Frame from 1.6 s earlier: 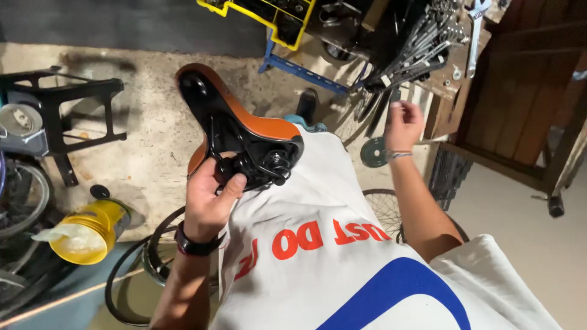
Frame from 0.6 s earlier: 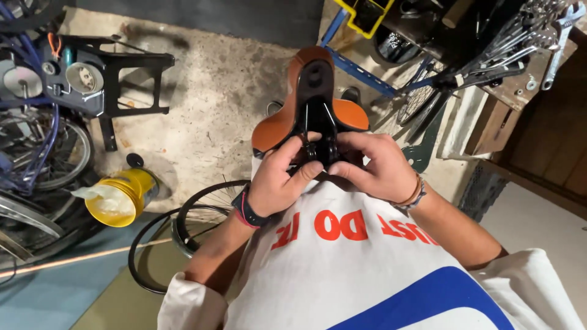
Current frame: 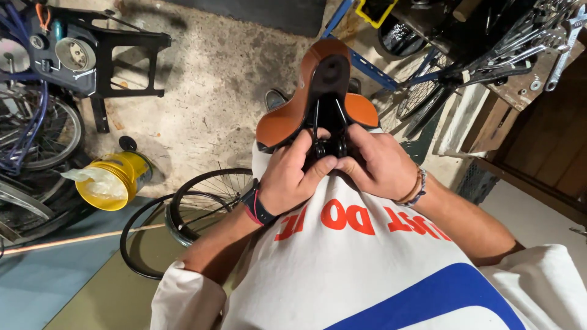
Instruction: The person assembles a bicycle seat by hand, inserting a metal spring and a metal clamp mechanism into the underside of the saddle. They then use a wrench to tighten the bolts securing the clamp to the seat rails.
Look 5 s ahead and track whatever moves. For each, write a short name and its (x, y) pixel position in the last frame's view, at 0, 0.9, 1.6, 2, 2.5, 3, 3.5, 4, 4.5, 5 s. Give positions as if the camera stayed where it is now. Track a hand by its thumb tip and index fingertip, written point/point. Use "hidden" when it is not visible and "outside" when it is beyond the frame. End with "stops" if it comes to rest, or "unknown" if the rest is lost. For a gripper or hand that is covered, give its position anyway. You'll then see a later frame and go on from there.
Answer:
brown and black bicycle saddle: (321, 105) (297, 73) (293, 83) (307, 66) (317, 64) (307, 66) (303, 76) (328, 77) (326, 82) (326, 76)
black seat clamp: (330, 147) (324, 89) (312, 76) (318, 91) (321, 89) (323, 63) (315, 65) (332, 75) (336, 77) (333, 105)
left hand: (334, 158)/(328, 133) (333, 124)/(313, 103) (322, 115)/(304, 106) (323, 115)/(308, 115) (333, 109)/(316, 86) (331, 70)/(309, 68) (317, 73)/(292, 54) (351, 117)/(332, 60) (337, 117)/(330, 63) (346, 130)/(325, 93)
right hand: (334, 164)/(345, 147) (322, 108)/(333, 70) (313, 87)/(326, 80) (324, 110)/(338, 70) (325, 106)/(338, 72) (327, 73)/(329, 56) (321, 77)/(316, 47) (323, 127)/(336, 55) (334, 105)/(334, 62) (339, 120)/(337, 102)

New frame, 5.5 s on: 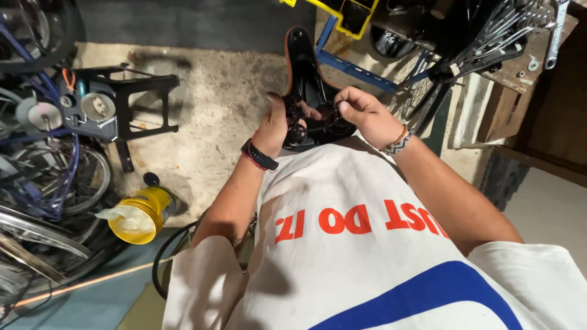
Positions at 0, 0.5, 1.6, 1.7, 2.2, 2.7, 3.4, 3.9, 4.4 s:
brown and black bicycle saddle: (308, 93) (308, 89) (366, 74) (368, 69) (352, 57) (338, 61) (322, 99) (323, 107) (322, 101)
black seat clamp: (335, 112) (350, 119) (384, 121) (381, 117) (359, 108) (366, 106) (563, 45) (544, 49) (538, 49)
left hand: (275, 92)/(312, 111) (345, 135)/(324, 125) (377, 138)/(382, 127) (377, 137)/(383, 125) (362, 122)/(365, 97) (351, 127)/(344, 104) (321, 109)/(312, 101) (327, 115)/(313, 108) (327, 112)/(314, 102)
right hand: (341, 105)/(335, 106) (360, 104)/(353, 104) (392, 118)/(386, 110) (389, 117)/(382, 102) (377, 101)/(363, 91) (355, 119)/(347, 98) (553, 53)/(568, 44) (527, 55)/(548, 40) (551, 39)/(561, 34)

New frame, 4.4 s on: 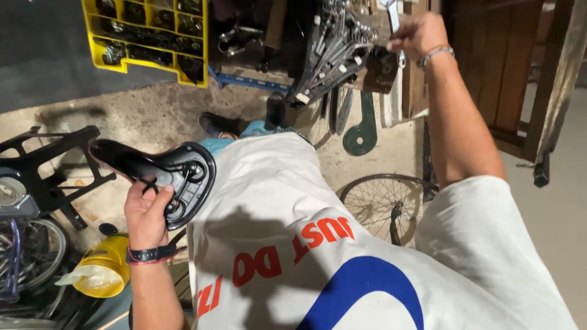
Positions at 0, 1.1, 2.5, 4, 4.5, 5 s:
brown and black bicycle saddle: (161, 176) (154, 170) (74, 187) outside outside (12, 180)
silver metal seat clamp: (237, 39) (237, 39) (194, 59) (80, 174) (24, 155) (27, 147)
left hand: (168, 186)/(155, 178) (156, 186)/(152, 174) (107, 210)/(99, 213) (84, 229)/(25, 192) (105, 246)/(36, 176) (133, 249)/(68, 180)
right hand: (385, 46)/(391, 39) (253, 76)/(238, 35) (195, 75)/(192, 38) (86, 193)/(81, 165) (26, 170)/(10, 144) (31, 162)/(5, 130)

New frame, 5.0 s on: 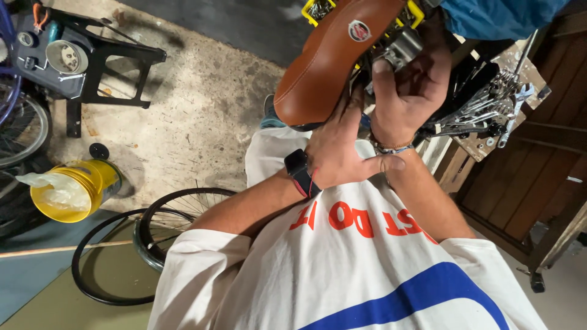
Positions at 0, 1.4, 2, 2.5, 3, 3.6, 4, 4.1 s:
brown and black bicycle saddle: (330, 62) (339, 47) (360, 41) (361, 47) (332, 35) (327, 31) stops
silver metal seat clamp: (402, 49) (400, 64) (398, 78) (382, 83) (373, 63) (363, 54) (363, 64) (363, 64)
left hand: (401, 166)/(361, 88) (405, 119)/(379, 63) (367, 80)/(373, 91) (359, 81)/(369, 79) (348, 73)/(351, 71) (341, 67)/(347, 64) (328, 71)/(335, 38) (329, 73)/(339, 36)
right hand: (384, 60)/(429, 30) (397, 82)/(417, 63) (378, 90)/(416, 60) (361, 112)/(403, 46) (364, 85)/(387, 24) (364, 68)/(376, 36) (359, 82)/(383, 44) (358, 80)/(386, 40)

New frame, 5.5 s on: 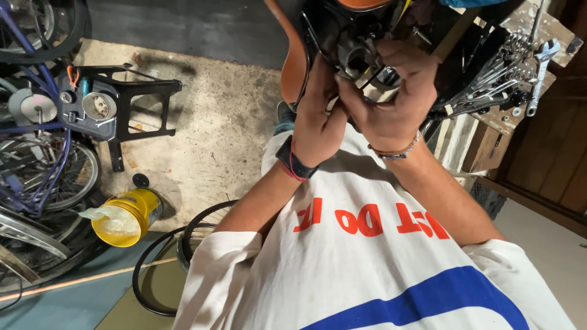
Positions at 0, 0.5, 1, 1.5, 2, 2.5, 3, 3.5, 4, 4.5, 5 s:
brown and black bicycle saddle: (326, 32) (323, 15) (328, 12) (319, 24) (323, 31) (336, 5) (371, 6) (361, 10) (408, 23) (374, 4) (333, 27)
silver metal seat clamp: (355, 55) (353, 59) (339, 90) (339, 100) (356, 108) (383, 61) (368, 66) (350, 92) (354, 122) (351, 89) (348, 62)
left hand: (337, 102)/(328, 50) (348, 101)/(329, 53) (343, 96)/(329, 58) (334, 118)/(316, 100) (317, 116)/(299, 113) (348, 72)/(343, 57) (370, 117)/(387, 67) (344, 55)/(358, 40) (337, 113)/(360, 92) (361, 29)/(372, 38) (341, 29)/(347, 28)
right hand: (345, 73)/(388, 59) (343, 74)/(383, 64) (337, 101)/(376, 121) (339, 108)/(380, 132) (349, 127)/(392, 132) (369, 83)/(409, 87) (367, 90)/(400, 104) (342, 102)/(345, 114) (389, 131)/(467, 130) (356, 99)/(371, 75) (348, 88)/(365, 48)

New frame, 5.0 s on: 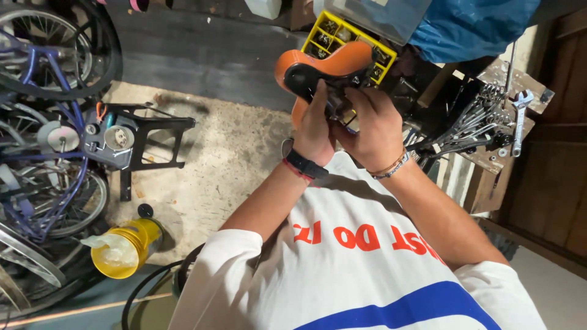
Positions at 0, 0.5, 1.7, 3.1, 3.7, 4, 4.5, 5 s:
brown and black bicycle saddle: (323, 73) (310, 76) (281, 78) (291, 70) (320, 60) (308, 33) (317, 44) (315, 55)
silver metal seat clamp: (336, 101) (336, 111) hidden hidden (337, 110) (327, 85) (321, 81) (329, 88)
left hand: (329, 75)/(335, 75) (298, 80)/(317, 95) (304, 105)/(301, 81) (303, 118)/(299, 98) (316, 98)/(309, 75) (295, 73)/(307, 49) (300, 69)/(310, 59) (297, 72)/(323, 69)
right hand: (337, 122)/(349, 90) (341, 126)/(356, 101) (339, 122)/(350, 89) (355, 94)/(353, 73) (350, 106)/(355, 94) (331, 120)/(333, 91) (322, 107)/(352, 61) (335, 110)/(337, 67)

